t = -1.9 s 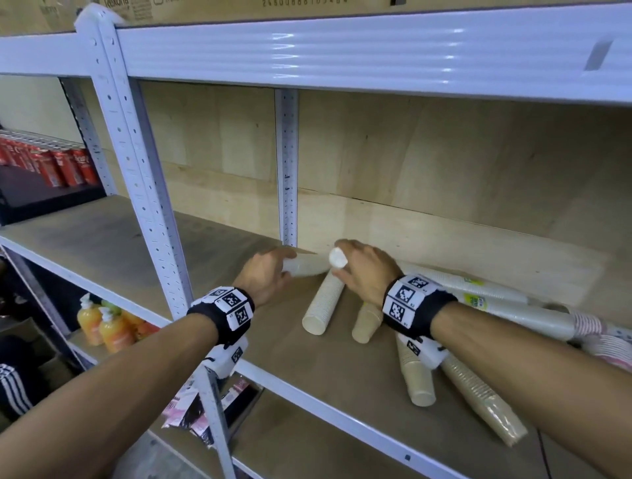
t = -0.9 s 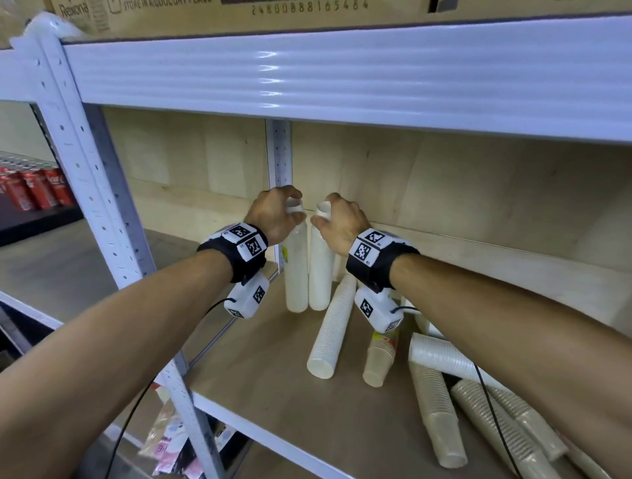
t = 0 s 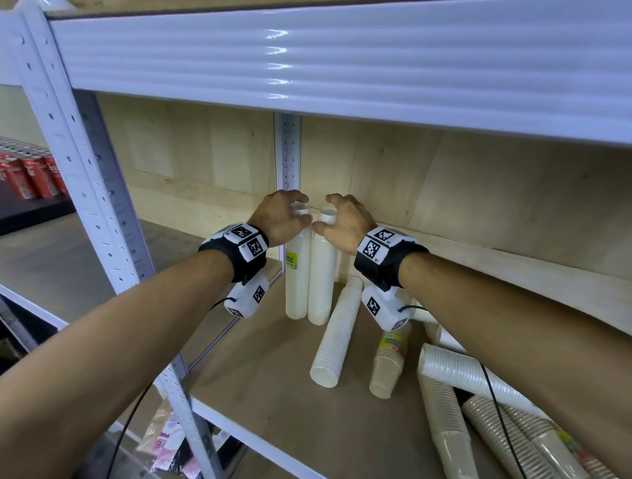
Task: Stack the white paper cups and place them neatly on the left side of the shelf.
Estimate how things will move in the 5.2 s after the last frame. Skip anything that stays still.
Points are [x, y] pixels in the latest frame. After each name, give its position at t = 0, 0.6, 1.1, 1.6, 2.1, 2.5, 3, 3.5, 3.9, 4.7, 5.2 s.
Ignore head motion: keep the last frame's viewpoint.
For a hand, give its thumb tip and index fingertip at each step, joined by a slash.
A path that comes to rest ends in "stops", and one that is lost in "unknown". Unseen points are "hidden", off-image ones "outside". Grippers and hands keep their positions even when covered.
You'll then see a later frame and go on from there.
white paper cup stack: [297, 267] [294, 266] [296, 266] [297, 267] [297, 268] [297, 268] [313, 270] stops
white paper cup stack: [322, 269] [314, 266] [316, 265] [317, 267] [316, 267] [316, 271] [371, 304] stops
white paper cup stack: [449, 339] [449, 339] [449, 339] [449, 339] [449, 339] [449, 339] [449, 339] [449, 339] [449, 339] [491, 344] [497, 335]
left hand: [309, 215]/[309, 202] [308, 214]/[301, 204] [310, 214]/[299, 203] [313, 212]/[300, 202] [313, 213]/[299, 201] [314, 215]/[301, 204] [345, 173]/[333, 155] [405, 246]/[397, 228] [375, 317]/[363, 293] [351, 357]/[338, 312] [347, 357]/[337, 318]
right hand: [315, 223]/[327, 197] [319, 218]/[322, 202] [321, 223]/[322, 210] [320, 221]/[328, 206] [315, 225]/[331, 213] [317, 232]/[329, 217] [362, 239]/[371, 215] [457, 310]/[459, 283] [487, 354]/[484, 319] [495, 354]/[489, 331] [506, 356]/[500, 327]

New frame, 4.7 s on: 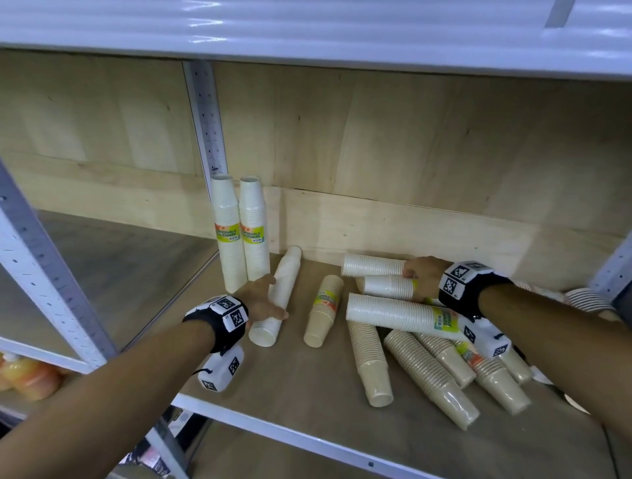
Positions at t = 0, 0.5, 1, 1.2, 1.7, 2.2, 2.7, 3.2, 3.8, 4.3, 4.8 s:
white paper cup stack: [278, 296] [280, 295] [296, 239] [290, 206] [266, 243] [268, 261] stops
white paper cup stack: [410, 288] [414, 280] [405, 221] [363, 210] [294, 246] [295, 264] stops
left hand: [286, 316]/[274, 279] [282, 316]/[273, 283] [298, 282]/[277, 237] [295, 262]/[279, 230] [278, 289]/[267, 254] [281, 284]/[275, 254] [269, 212]/[276, 192] [271, 211]/[276, 193] [272, 207]/[281, 192] [269, 214]/[279, 195] [275, 216]/[275, 197]
right hand: [409, 294]/[406, 277] [417, 294]/[413, 272] [388, 234]/[399, 206] [346, 205]/[360, 172] [280, 238]/[302, 213] [287, 250]/[300, 224] [288, 217]/[292, 206] [291, 216]/[297, 206] stops

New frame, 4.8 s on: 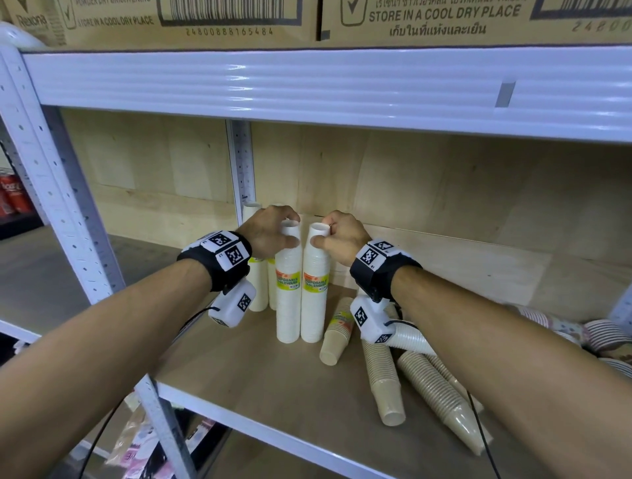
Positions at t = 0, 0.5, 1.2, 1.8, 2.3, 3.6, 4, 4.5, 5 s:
white paper cup stack: [288, 283] [259, 279] [233, 269] [246, 248] stops
white paper cup stack: [315, 283] [291, 276] [266, 271] [272, 269] stops
white paper cup stack: [410, 339] [410, 339] [410, 339] [410, 339] [410, 339] [445, 343] [437, 334] [400, 281] [325, 253]
white paper cup stack: [399, 295] [399, 295] [399, 295] [399, 295] [399, 295] [436, 280] [444, 280] [475, 260] [399, 261]
left hand: [298, 239]/[298, 222] [270, 234]/[273, 218] [248, 230]/[249, 214] [277, 184]/[274, 178] [405, 214]/[401, 205] [432, 355]/[432, 338] [423, 349]/[435, 326] [397, 304]/[397, 276] [332, 274]/[324, 242]
right hand: [312, 240]/[320, 230] [287, 228]/[295, 217] [262, 232]/[270, 220] [308, 216]/[311, 196] [432, 245]/[440, 223] [466, 318]/[458, 298] [475, 314]/[468, 294] [458, 268]/[456, 251] [372, 216]/[362, 197]

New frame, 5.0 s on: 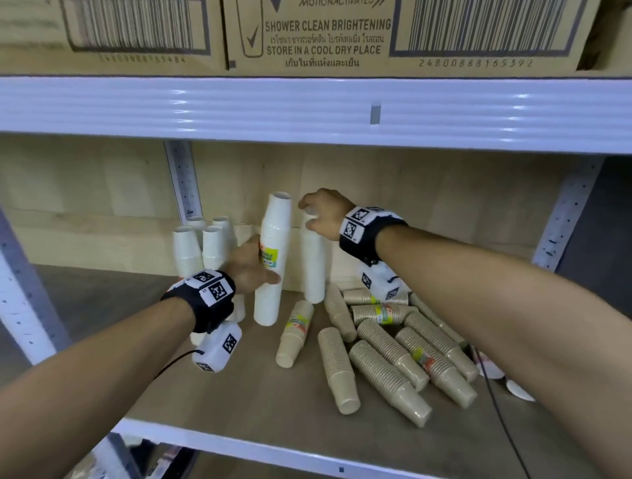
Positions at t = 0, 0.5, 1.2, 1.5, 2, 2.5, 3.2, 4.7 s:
white paper cup stack: [272, 259] [242, 285] [243, 296] [242, 297] [246, 296] [246, 294] [245, 293] [160, 304]
white paper cup stack: [314, 255] [264, 284] [263, 297] [264, 297] [267, 296] [265, 294] [264, 291] [157, 299]
left hand: [280, 278]/[270, 249] [254, 303]/[238, 275] [252, 264]/[237, 236] [245, 254]/[251, 232] [254, 251]/[256, 233] [255, 250]/[257, 232] [257, 251]/[261, 233] [171, 251]/[176, 237]
right hand: [311, 220]/[302, 204] [265, 235]/[260, 220] [259, 247]/[279, 242] [260, 248]/[275, 244] [268, 248]/[271, 240] [267, 245]/[270, 238] [267, 243]/[268, 238] [182, 250]/[182, 241]

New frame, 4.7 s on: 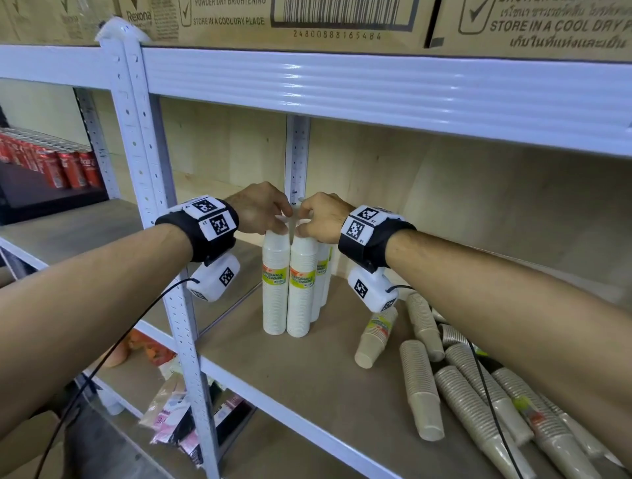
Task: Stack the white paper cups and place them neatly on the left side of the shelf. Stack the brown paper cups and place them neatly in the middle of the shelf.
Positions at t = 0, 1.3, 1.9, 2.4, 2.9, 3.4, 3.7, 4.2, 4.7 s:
white paper cup stack: [275, 278] [281, 263] stops
white paper cup stack: [301, 279] [315, 252] stops
brown paper cup stack: [375, 337] [375, 337] [385, 334] [380, 332] [381, 326] [372, 308] [368, 314] stops
brown paper cup stack: [421, 389] [421, 389] [417, 387] [389, 381] [378, 360] [401, 308] [393, 316] [394, 321] [396, 324]
left hand: [286, 228]/[291, 216] [385, 327]/[388, 302] [377, 362]/[384, 325] [352, 349]/[365, 324] [344, 334]/[359, 323] [367, 287]/[372, 274] [371, 285]/[375, 285] [376, 286]/[379, 283] [377, 290]/[382, 277]
right hand: [297, 230]/[296, 221] [439, 393]/[415, 353] [430, 414]/[406, 373] [388, 402]/[376, 365] [377, 378]/[374, 355] [384, 296]/[400, 284] [386, 303]/[398, 290] [393, 289]/[397, 277] [394, 290]/[396, 280]

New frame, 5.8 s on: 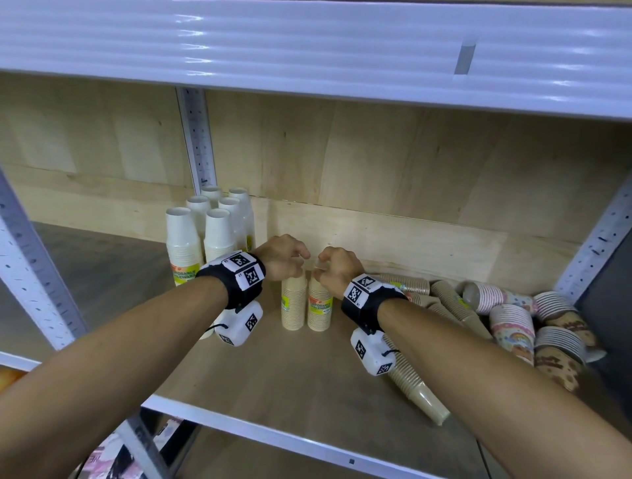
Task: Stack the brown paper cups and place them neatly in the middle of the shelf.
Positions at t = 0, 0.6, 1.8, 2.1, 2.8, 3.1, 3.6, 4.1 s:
brown paper cup stack: [293, 299] [294, 299] [290, 270] [289, 270] [298, 271] stops
brown paper cup stack: [319, 300] [318, 298] [311, 259] [310, 260] [325, 273] stops
left hand: [303, 270]/[309, 256] [308, 267]/[305, 260] [288, 242]/[293, 235] [301, 242]/[296, 231] [384, 294]/[390, 276] [403, 355]/[410, 338] [396, 389]/[413, 362] [384, 394]/[408, 366]
right hand: [316, 269]/[319, 261] [316, 270]/[319, 262] [311, 249]/[312, 238] [317, 249]/[312, 237] [408, 303]/[405, 300] [406, 331]/[429, 354] [425, 363]/[423, 357] [415, 370]/[419, 352]

